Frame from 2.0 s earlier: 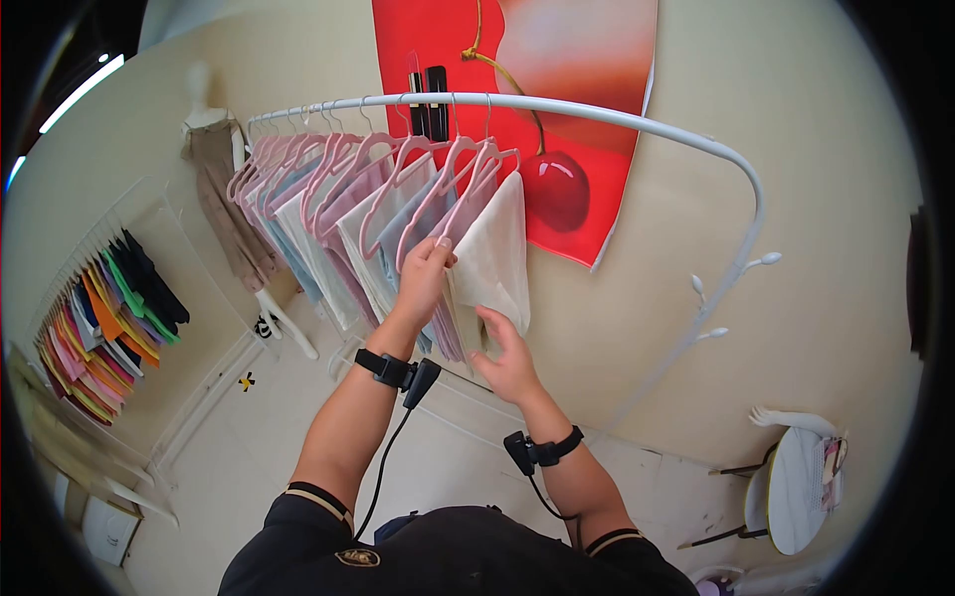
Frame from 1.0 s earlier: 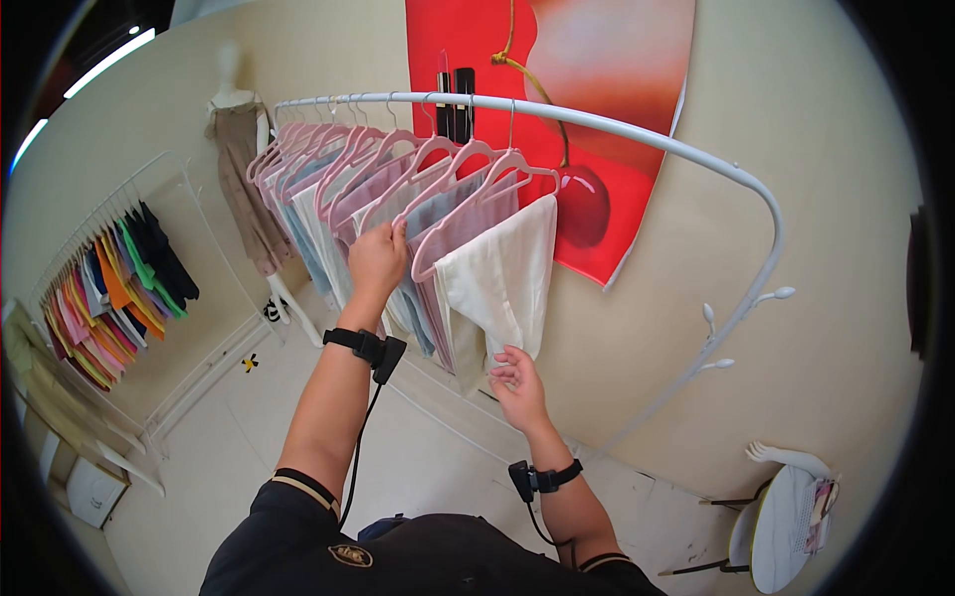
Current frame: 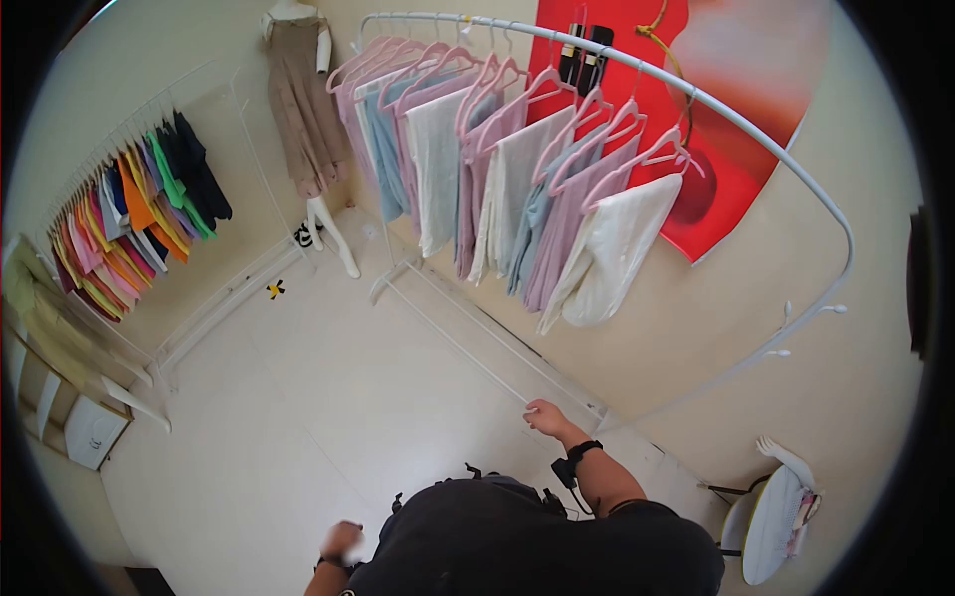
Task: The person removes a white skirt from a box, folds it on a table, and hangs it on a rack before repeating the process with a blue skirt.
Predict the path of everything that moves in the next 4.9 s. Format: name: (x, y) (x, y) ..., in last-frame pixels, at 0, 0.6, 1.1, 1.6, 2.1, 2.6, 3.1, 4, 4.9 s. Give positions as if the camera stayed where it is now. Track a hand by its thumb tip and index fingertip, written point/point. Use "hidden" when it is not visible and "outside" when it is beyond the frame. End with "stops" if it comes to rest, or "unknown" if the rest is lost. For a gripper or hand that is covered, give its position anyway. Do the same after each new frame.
white skirt on a pink hanger: (615, 250) (615, 250) (626, 237) (619, 247) (623, 271) stops
left hand: (361, 526)/(359, 531) (311, 557)/(316, 558) (301, 529)/(303, 531) (251, 466)/(255, 469) (249, 443)/(252, 445) (251, 443)/(253, 446) (247, 457)/(250, 460) (307, 569)/(319, 571) (248, 581)/(255, 576)
right hand: (524, 416)/(527, 409) (536, 375)/(543, 368) (598, 263)/(607, 249) (605, 281)/(617, 270) (602, 306)/(607, 305) (585, 328)/(588, 329) (473, 416)/(476, 419) (277, 391)/(279, 393) (163, 453)/(166, 452)

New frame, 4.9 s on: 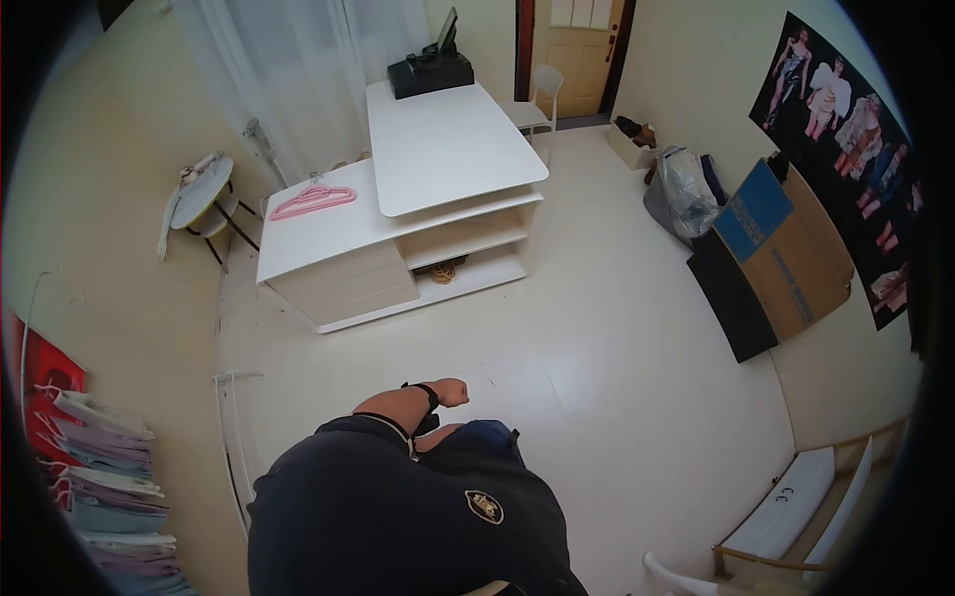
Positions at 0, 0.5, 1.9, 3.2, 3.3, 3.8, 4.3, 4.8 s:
black garment with large white letters: hidden hidden (791, 208) (791, 208) (791, 208) (788, 210) (795, 187) (797, 204)
left hand: (467, 400)/(456, 405) (498, 418)/(486, 424) (693, 271)/(690, 274) (788, 191)/(787, 191) stops
right hand: (584, 559)/(581, 558) (638, 516)/(636, 515) (779, 343)/(776, 344) (813, 253)/(812, 255) (802, 261)/(800, 263) (780, 235)/(774, 241) (803, 199)/(799, 193) (814, 216)/(809, 214)

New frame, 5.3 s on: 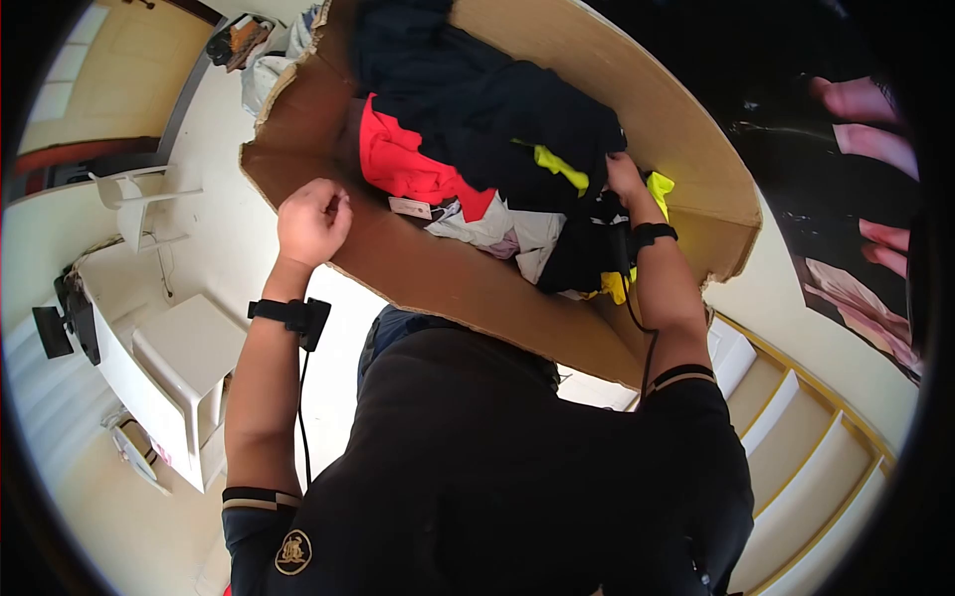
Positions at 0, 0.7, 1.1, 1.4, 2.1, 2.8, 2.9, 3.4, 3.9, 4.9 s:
light blue skirt: hidden hidden hidden (634, 230) (640, 224) (691, 157) (672, 154) (190, 469) (226, 516) (191, 501)
black garment with large white letters: (500, 127) (519, 157) (519, 157) (479, 129) (431, 134) (431, 134) (431, 134) (431, 134) hidden hidden
navy garment with white markings and a tag: (589, 238) (617, 227) (597, 223) (539, 198) (525, 238) (525, 238) (525, 238) (525, 238) hidden hidden
neon yellow garment: (658, 191) (658, 191) (658, 191) (618, 177) (601, 182) (601, 182) (601, 182) (601, 182) hidden hidden
left hand: (342, 200)/(339, 199) (344, 198)/(339, 200) (349, 194)/(345, 198) (357, 190)/(352, 194) (355, 200)/(353, 204) (356, 199)/(353, 197) (362, 209)/(358, 184) (227, 410)/(195, 368) (233, 490)/(200, 477) (208, 472)/(201, 467)
right hand: (598, 154)/(594, 156) (632, 235)/(667, 237) (602, 231)/(613, 225) (543, 197)/(551, 182) (598, 236)/(613, 238) (589, 193)/(601, 133) (533, 275)/(528, 179) (293, 447)/(246, 417) (228, 469)/(210, 456) (196, 469)/(193, 469)

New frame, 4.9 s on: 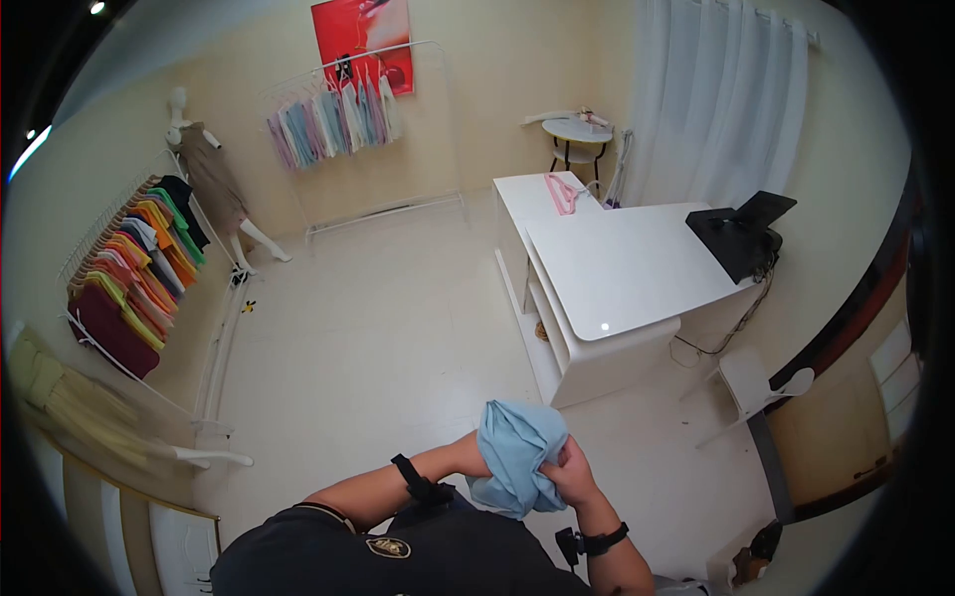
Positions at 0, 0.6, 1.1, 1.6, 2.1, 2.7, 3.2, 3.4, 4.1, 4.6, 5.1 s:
light blue skirt: (521, 454) (529, 295) (513, 268) (597, 235) (617, 253) (605, 240) (599, 219) (601, 224) (600, 216) (595, 207) (594, 202)
left hand: (518, 472)/(531, 446) (498, 346)/(503, 320) (524, 308)/(536, 291) (576, 257)/(582, 254) (579, 254)/(572, 242) (570, 256)/(578, 254) (582, 242)/(601, 240) (575, 253)/(587, 254) (587, 246)/(597, 246) (591, 233)/(595, 233) (590, 232)/(594, 231)
right hand: (537, 459)/(542, 430) (554, 339)/(565, 318) (557, 287)/(543, 287) (620, 276)/(615, 261) (646, 317)/(662, 313) (615, 263)/(629, 260) (601, 262)/(600, 251) (604, 269)/(604, 256) (594, 257)/(611, 249) (601, 246)/(611, 244) (595, 243)/(604, 237)

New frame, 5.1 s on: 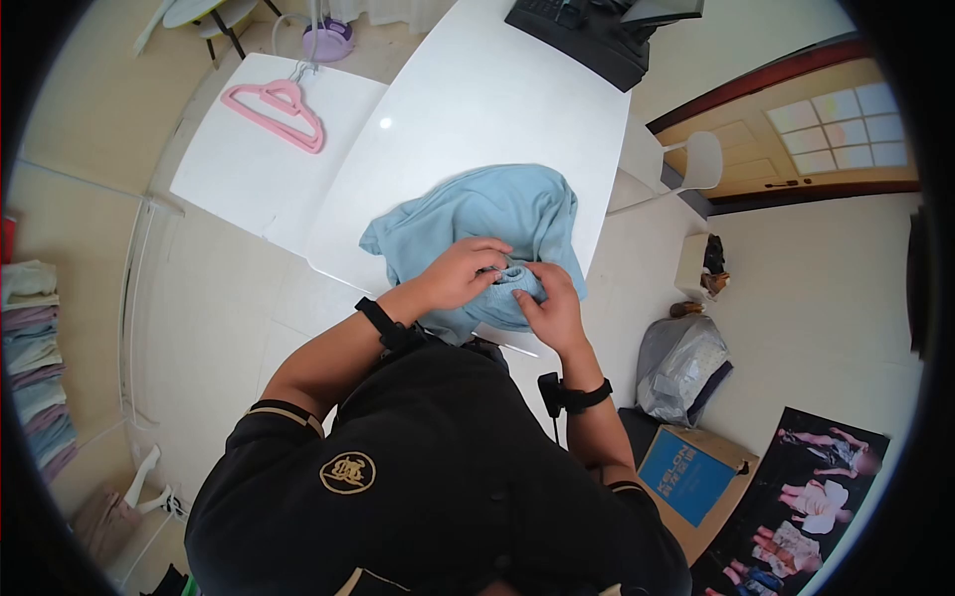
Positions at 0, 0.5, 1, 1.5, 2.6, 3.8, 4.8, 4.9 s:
light blue skirt: (480, 231) (489, 238) (494, 238) (498, 236) (498, 212) (550, 220) (487, 226) (487, 226)
left hand: (497, 276)/(503, 269) (503, 303)/(508, 281) (530, 227)/(532, 233) (546, 270)/(534, 249) (485, 143)/(485, 138) (453, 23)/(474, 20) (311, 198)/(309, 200) (347, 202)/(331, 185)
right hand: (524, 291)/(530, 268) (561, 273)/(566, 249) (529, 297)/(554, 258) (541, 279)/(552, 252) (556, 292)/(560, 292) (687, 271)/(682, 270) (538, 349)/(539, 340) (543, 343)/(550, 331)

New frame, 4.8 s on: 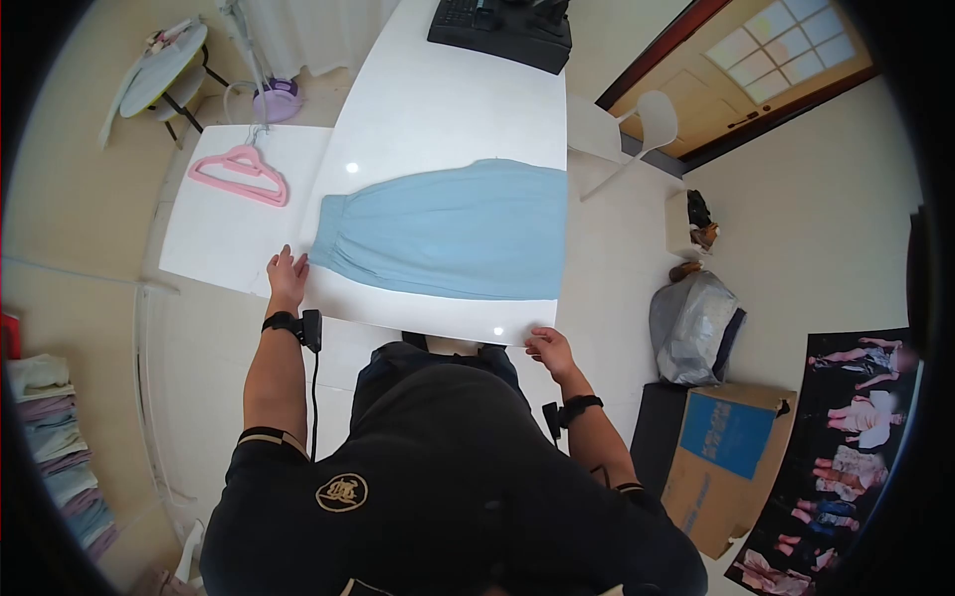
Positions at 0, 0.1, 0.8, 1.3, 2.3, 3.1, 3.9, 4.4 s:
light blue skirt: (448, 232) (448, 232) (439, 240) (433, 252) (408, 249) stops
left hand: (284, 246)/(284, 249) (316, 242)/(299, 230) (316, 262)/(318, 236) (328, 283)/(313, 253) (284, 205)/(281, 206) (277, 205)/(270, 212) (274, 426)/(279, 432) (226, 408)/(233, 411)
right hand: (532, 339)/(531, 331) (535, 333)/(540, 320) (539, 329)/(549, 309) (529, 333)/(535, 309) (518, 349)/(534, 331) (525, 382)/(543, 369) (421, 288)/(421, 264) (343, 298)/(347, 276)

